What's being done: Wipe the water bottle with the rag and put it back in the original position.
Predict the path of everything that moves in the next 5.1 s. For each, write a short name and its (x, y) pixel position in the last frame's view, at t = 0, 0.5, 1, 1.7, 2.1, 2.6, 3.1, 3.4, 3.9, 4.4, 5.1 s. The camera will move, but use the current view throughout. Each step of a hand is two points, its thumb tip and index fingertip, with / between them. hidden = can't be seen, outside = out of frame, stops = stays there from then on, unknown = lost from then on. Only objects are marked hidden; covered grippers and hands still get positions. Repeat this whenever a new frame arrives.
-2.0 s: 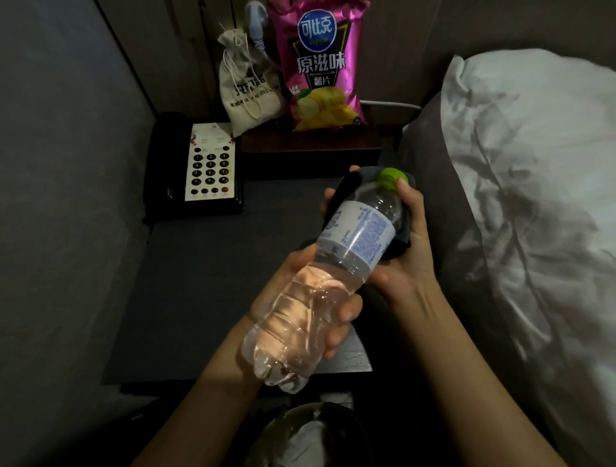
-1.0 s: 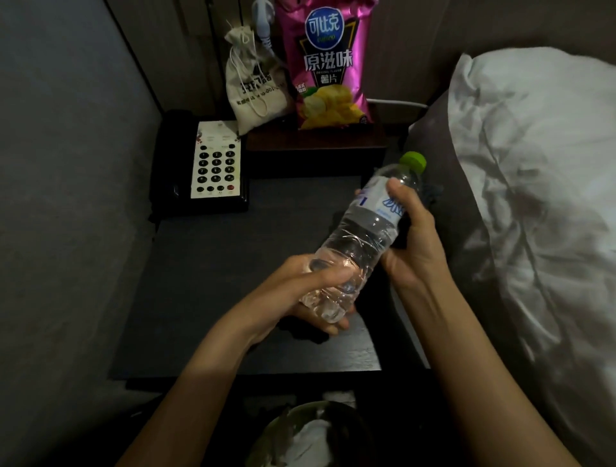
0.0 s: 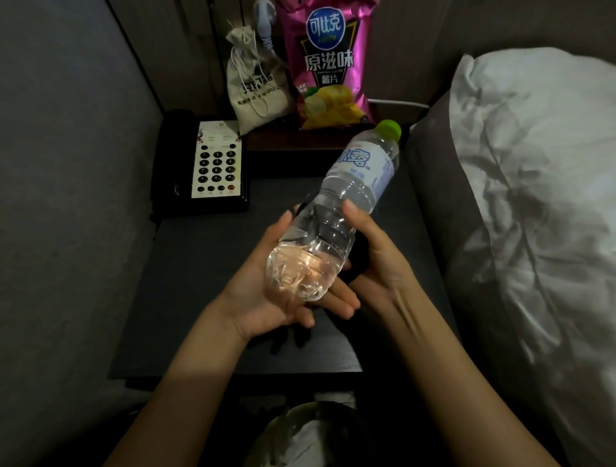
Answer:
clear water bottle with green cap: (337, 209) (286, 258) (251, 234) (249, 234) (299, 261) (283, 226) (390, 170) (401, 165) (427, 132) (416, 94) (416, 90)
dark gray and purple rag: (354, 246) (318, 273) (296, 318) (337, 248) (345, 217) (304, 194) (299, 210) (307, 221) (314, 223) (317, 222) (324, 218)
left hand: (298, 216)/(356, 269) (288, 217)/(301, 226) (221, 187)/(274, 190) (220, 187)/(269, 197) (298, 216)/(326, 230) (267, 197)/(283, 195) (277, 213)/(276, 195) (290, 233)/(283, 203) (302, 233)/(295, 205) (305, 231)/(297, 204) (311, 228)/(305, 200)
right hand: (338, 204)/(307, 202) (272, 265)/(266, 250) (273, 242)/(231, 276) (324, 218)/(313, 222) (328, 222)/(338, 204) (261, 271)/(292, 221) (357, 210)/(386, 179) (371, 206)/(402, 168) (396, 173)/(429, 140) (393, 140)/(416, 109) (398, 131)/(428, 113)

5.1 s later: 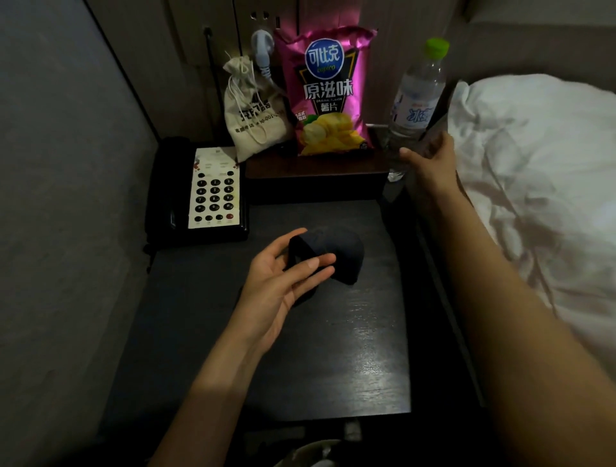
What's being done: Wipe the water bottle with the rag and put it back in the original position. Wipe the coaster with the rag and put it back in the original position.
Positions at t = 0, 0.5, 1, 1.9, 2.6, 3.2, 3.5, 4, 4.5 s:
dark gray and purple rag: (329, 250) (359, 287) (444, 373) outside outside (455, 333) (306, 318) (326, 307) (340, 298)
black rectangular coaster tray: hidden hidden outside outside outside outside (368, 270) (301, 247) (322, 262)
left hand: (317, 262)/(308, 231) (338, 272)/(343, 269) (433, 350)/(430, 339) outside (615, 431)/(578, 338) (405, 286)/(432, 277) (306, 253)/(350, 261) (230, 232)/(254, 224) (250, 237)/(287, 245)
right hand: (397, 156)/(426, 138) (385, 263)/(352, 271) (475, 326)/(456, 323) outside outside (614, 209)/(560, 101) (329, 315)/(300, 253) (383, 247)/(385, 238) (340, 243)/(300, 246)

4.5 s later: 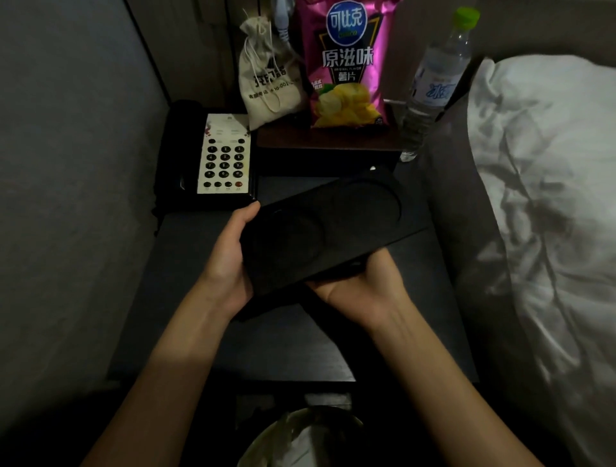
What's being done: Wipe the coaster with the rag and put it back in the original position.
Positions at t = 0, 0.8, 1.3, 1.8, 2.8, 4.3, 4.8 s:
dark gray and purple rag: (345, 270) (358, 204) (283, 219) (256, 234) (396, 234) (387, 206) (389, 208)
black rectangular coaster tray: (329, 231) (309, 237) (328, 232) (297, 209) (328, 210) (319, 199) (320, 200)
left hand: (259, 202)/(296, 212) (242, 192)/(281, 204) (240, 194)/(297, 201) (211, 191)/(252, 191) (278, 217)/(265, 204) (279, 210)/(263, 188) (275, 218)/(264, 200)
right hand: (349, 215)/(308, 216) (368, 212)/(365, 187) (267, 252)/(263, 199) (255, 279)/(237, 228) (385, 213)/(382, 213) (373, 206)/(382, 200) (384, 206)/(388, 195)

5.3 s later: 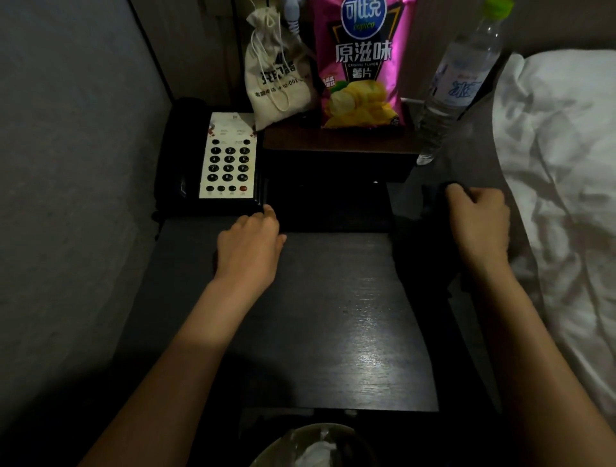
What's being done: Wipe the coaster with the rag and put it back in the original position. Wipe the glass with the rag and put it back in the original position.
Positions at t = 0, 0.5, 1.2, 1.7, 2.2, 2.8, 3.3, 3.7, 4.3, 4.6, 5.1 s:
dark gray and purple rag: (438, 217) (406, 229) (352, 266) (428, 343) (558, 439) (422, 322) (311, 248) (348, 259) (344, 250) (346, 240) (353, 238)
clear drinking glass: hidden hidden hidden outside outside outside (346, 266) (289, 237) (313, 242) (321, 236) (324, 237)
left hand: (282, 227)/(266, 196) (284, 228)/(271, 198) (340, 268)/(343, 251) (404, 322)/(424, 309) (523, 393)/(564, 390) (396, 315)/(423, 292) (374, 315)/(330, 229) (305, 258)/(309, 219) (329, 258)/(306, 214) (323, 247)/(302, 209) (319, 245)/(296, 218)
right hand: (449, 187)/(452, 217) (409, 201)/(410, 219) (375, 252)/(350, 232) (550, 299)/(566, 245) outside outside (313, 269)/(386, 165) (400, 217)/(366, 223) (354, 222)/(303, 230) (360, 217)/(311, 222) (367, 214)/(318, 220)

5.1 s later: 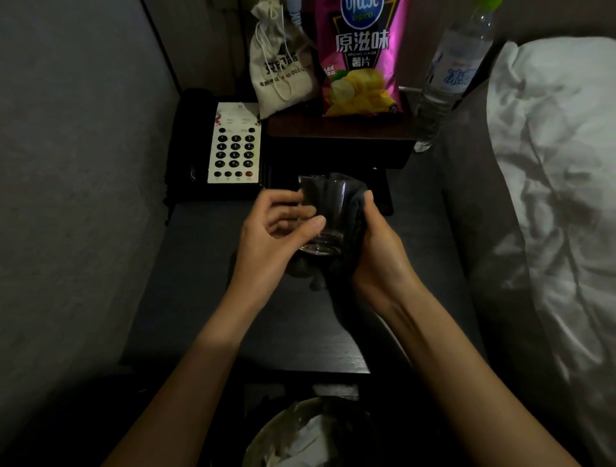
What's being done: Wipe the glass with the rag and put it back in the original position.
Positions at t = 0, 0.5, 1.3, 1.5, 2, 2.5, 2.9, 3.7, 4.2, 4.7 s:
dark gray and purple rag: (352, 217) (358, 217) (369, 221) (363, 220) (373, 221) (368, 218) (368, 215) (349, 266) (343, 246) (345, 241)
clear drinking glass: (324, 215) (333, 223) (344, 220) (336, 227) (345, 225) (343, 228) (342, 228) (339, 212) (306, 181) (301, 162)
left hand: (320, 221)/(299, 198) (333, 224)/(327, 210) (325, 220)/(327, 211) (343, 239)/(328, 207) (325, 224)/(318, 200) (345, 248)/(328, 208) (347, 250)/(329, 215) (355, 248)/(324, 196) (326, 204)/(288, 173) (316, 183)/(288, 152)
right hand: (365, 193)/(319, 201) (370, 194)/(325, 205) (381, 197)/(336, 204) (379, 197)/(334, 205) (388, 198)/(341, 206) (386, 194)/(338, 207) (386, 192)/(340, 203) (354, 215)/(322, 222) (352, 214)/(327, 219) (370, 215)/(343, 210)

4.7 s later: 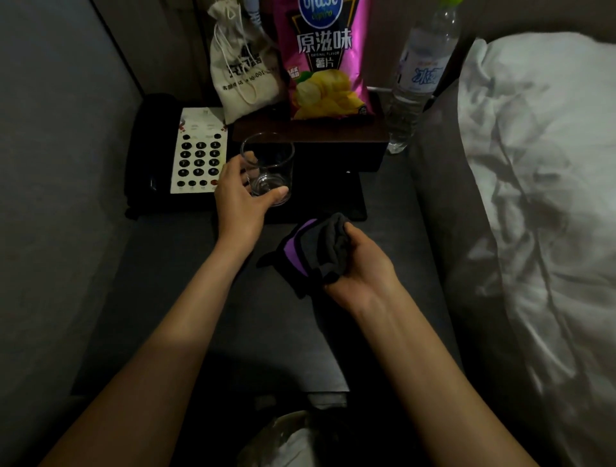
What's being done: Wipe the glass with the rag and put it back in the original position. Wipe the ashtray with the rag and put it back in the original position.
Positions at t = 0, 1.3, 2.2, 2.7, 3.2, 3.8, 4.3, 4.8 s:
dark gray and purple rag: (314, 250) (297, 272) outside outside hidden outside outside outside
clear drinking glass: (268, 168) (272, 181) stops
left hand: (284, 190)/(255, 158) (274, 264)/(299, 263) (378, 452)/(404, 421) outside unknown
right hand: (339, 223)/(310, 218) (320, 223)/(281, 236) outside outside unknown

